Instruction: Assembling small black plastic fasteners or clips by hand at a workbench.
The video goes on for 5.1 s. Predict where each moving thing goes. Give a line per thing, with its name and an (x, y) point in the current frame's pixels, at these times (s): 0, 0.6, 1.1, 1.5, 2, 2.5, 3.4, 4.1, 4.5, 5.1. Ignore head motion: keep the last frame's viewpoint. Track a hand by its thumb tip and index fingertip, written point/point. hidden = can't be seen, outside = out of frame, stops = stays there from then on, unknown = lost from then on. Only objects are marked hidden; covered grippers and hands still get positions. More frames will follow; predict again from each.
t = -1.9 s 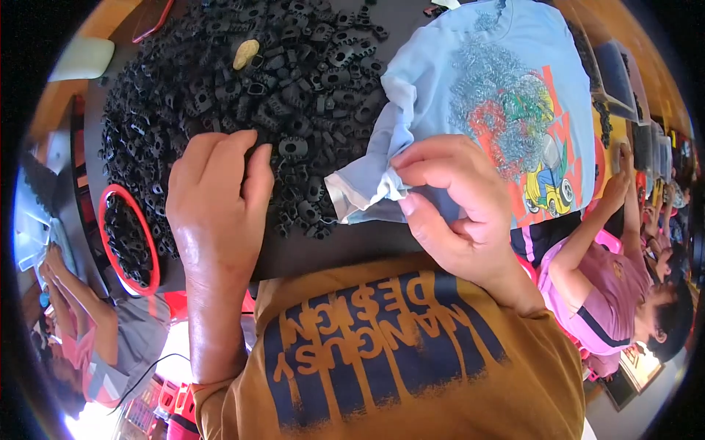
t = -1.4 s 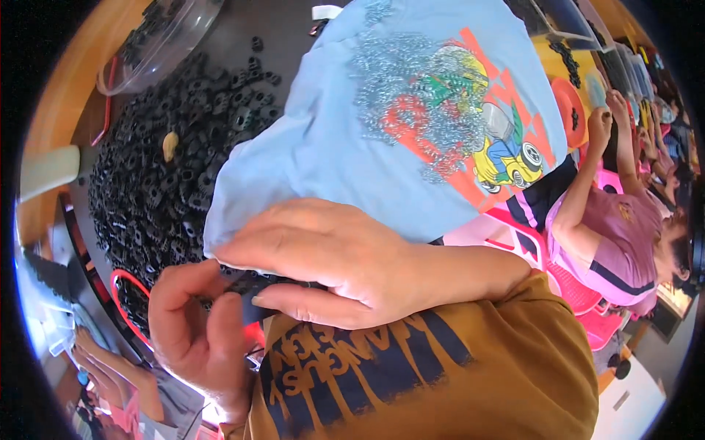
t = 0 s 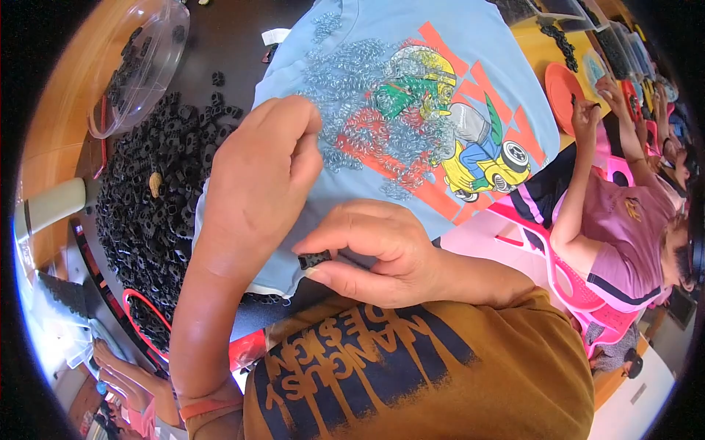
light blue printed T-shirt: (380, 137) (380, 137) (380, 137) (380, 137) (380, 137) (380, 137) (344, 138) (318, 146) (275, 174) (275, 174)
black plastic cord-lock housing: (314, 260) (344, 220) (296, 261) (283, 263) (283, 262) (277, 284) (268, 278) (270, 267) (254, 237) (256, 239)
small metal coil spring: hidden (304, 213) (281, 260) (263, 268) (242, 280) (264, 285) (263, 280) (255, 253) (250, 237) (252, 240)
left hand: (305, 143)/(305, 130) (279, 216)/(280, 190) (276, 274)/(264, 249) (264, 276)/(250, 253) (244, 287)/(229, 279) (259, 294)/(246, 283) (224, 266)/(202, 252) (316, 302)/(313, 285) (265, 283)/(259, 268) (239, 257)/(223, 237)
right hand: (320, 275)/(302, 252) (335, 247)/(321, 218) (297, 277)/(281, 256) (288, 283)/(268, 258) (288, 281)/(268, 258) (283, 297)/(264, 278) (274, 296)/(252, 269) (281, 292)/(248, 255) (262, 259)/(243, 231) (260, 261)/(243, 232)

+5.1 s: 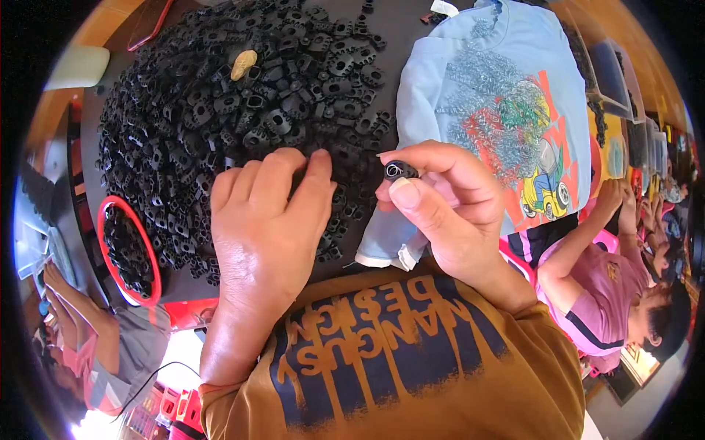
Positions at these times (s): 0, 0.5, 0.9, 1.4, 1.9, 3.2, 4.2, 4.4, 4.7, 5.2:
black plastic cord-lock housing: (400, 172) (395, 173) (390, 177) (386, 189) (386, 190) (376, 200) (377, 240) (376, 242) (372, 242) (362, 245)
small metal coil spring: (393, 170) (389, 171) (384, 177) (379, 187) hidden hidden hidden hidden hidden hidden
black plastic plunger: hidden hidden (346, 188) (365, 190) (367, 192) (356, 197) (346, 238) (349, 240) (353, 242) hidden
left hand: (316, 190)/(315, 159) (307, 175)/(308, 152) (330, 200)/(335, 173) (347, 200)/(351, 177) (349, 202)/(358, 173) (339, 203)/(345, 180) (300, 245)/(330, 218) (309, 247)/(331, 224) (324, 248)/(343, 229) (337, 242)/(336, 222)
right hand: (394, 197)/(383, 158) (391, 200)/(384, 159) (386, 203)/(375, 169) (376, 209)/(371, 177) (377, 210)/(372, 181) (370, 219)/(365, 193) (373, 264)/(359, 228) (368, 269)/(357, 236) (365, 260)/(359, 233) (364, 260)/(339, 239)

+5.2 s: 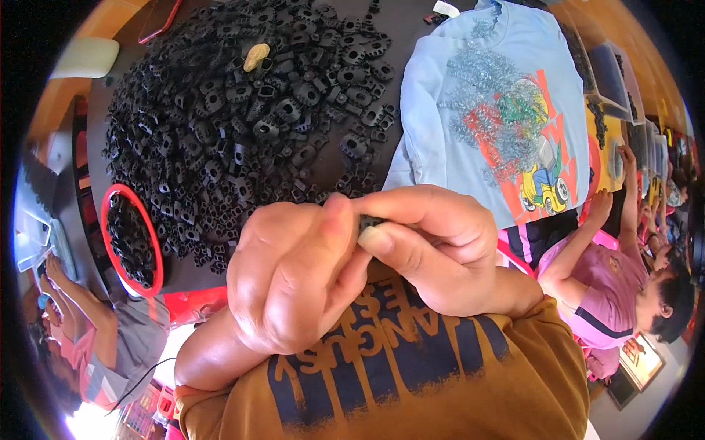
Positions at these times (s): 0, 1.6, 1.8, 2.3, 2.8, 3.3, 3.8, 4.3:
black plastic cord-lock housing: hidden hidden hidden (300, 171) (368, 200) (372, 199) (372, 200) (369, 224)
left hand: (346, 222)/(348, 196) (251, 130)/(249, 100) (270, 173)/(271, 143) (294, 186)/(288, 144) (314, 210)/(321, 181) (331, 255)/(340, 226) (311, 227)/(320, 197) (414, 123)/(429, 108)
right hand: (373, 237)/(349, 217) (383, 203)/(368, 182) (369, 204)/(356, 184) (370, 207)/(361, 181) (366, 219)/(368, 187) (370, 217)/(369, 186) (370, 218)/(369, 187) (364, 238)/(363, 210)

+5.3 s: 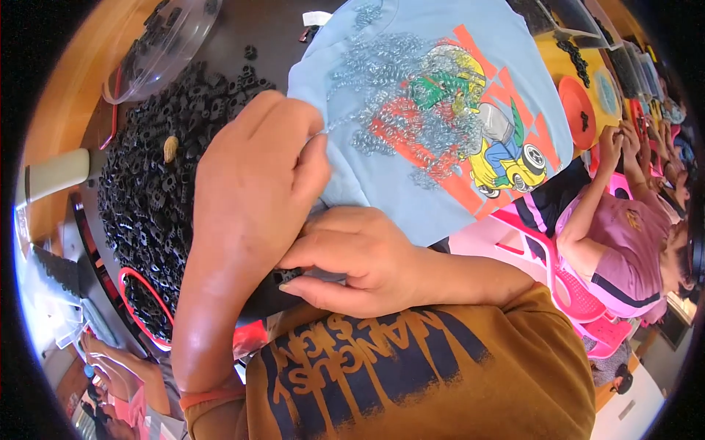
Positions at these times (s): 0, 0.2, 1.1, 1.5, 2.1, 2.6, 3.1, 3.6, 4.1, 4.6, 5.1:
black plastic cord-lock housing: (289, 275) (294, 265) (299, 255) (296, 260) (296, 262) (300, 264) (328, 218) (325, 220) (318, 226) (302, 250) (302, 251)
small metal coil spring: (328, 129) (292, 186) (262, 241) (283, 263) (279, 264) (302, 241) (329, 216) (324, 219) (317, 225) (298, 250) (299, 251)
small metal coil spring: (344, 121) (305, 175) (266, 220) stops
left hand: (311, 146)/(304, 138) (272, 204)/(271, 193) (248, 252)/(247, 235) (271, 268)/(272, 254) (262, 278)/(259, 262) (280, 277)/(279, 258) (277, 268)/(271, 250) (283, 248)/(276, 228) (282, 248)/(279, 233) (281, 263)/(275, 249) (273, 279)/(257, 259)
right hand: (296, 288)/(283, 268) (303, 279)/(290, 257) (302, 272)/(293, 251) (302, 275)/(294, 253) (302, 278)/(292, 255) (300, 275)/(289, 257) (322, 249)/(309, 215) (319, 246)/(307, 215) (314, 247)/(301, 219) (303, 264)/(290, 241) (304, 268)/(292, 244)

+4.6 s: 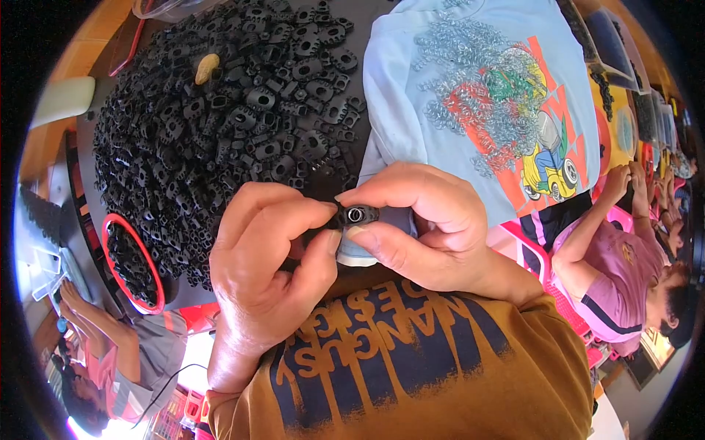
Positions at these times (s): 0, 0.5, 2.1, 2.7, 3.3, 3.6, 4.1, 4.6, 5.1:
black plastic cord-lock piece: (333, 222) (328, 223) (324, 226) (246, 222) hidden hidden hidden hidden hidden
left hand: (319, 229)/(324, 210) (315, 246)/(306, 218) (312, 237)/(310, 209) (191, 242)/(234, 197) (275, 215)/(273, 198) (282, 207)/(276, 188) (297, 192)/(292, 174) (322, 228)/(318, 213) (323, 231)/(318, 203)
right hand: (356, 232)/(350, 202) (353, 237)/(348, 206) (346, 239)/(347, 206) (351, 238)/(346, 207) (352, 231)/(348, 203) (353, 230)/(348, 203) (358, 236)/(349, 201) (352, 241)/(343, 207) (354, 246)/(343, 210)

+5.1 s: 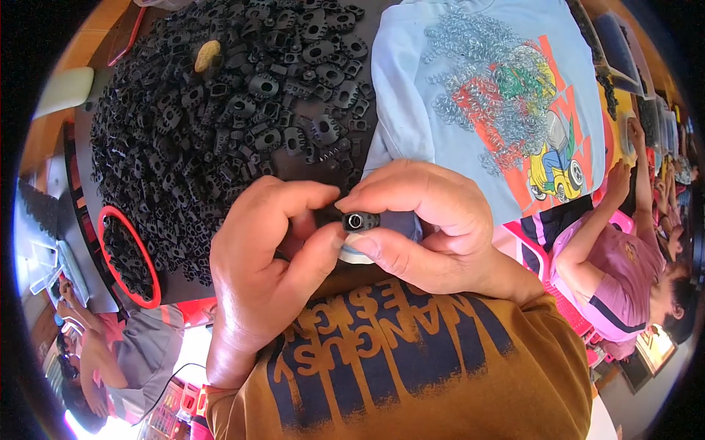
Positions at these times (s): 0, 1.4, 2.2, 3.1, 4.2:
black plastic cord-lock housing: (360, 221) (356, 223) (363, 222) (367, 217) (374, 206)
small metal coil spring: (355, 221) hidden hidden hidden (371, 206)
black plastic plunger: (328, 214) (330, 223) (333, 221) (338, 218) (318, 192)
left hand: (327, 227)/(323, 198) (315, 230)/(317, 221) (310, 228)/(322, 216) (314, 223)/(321, 214) (291, 191)/(300, 186)
right hand: (360, 244)/(350, 205) (354, 240)/(341, 208) (359, 243)/(351, 220) (367, 242)/(348, 209) (394, 211)/(345, 191)

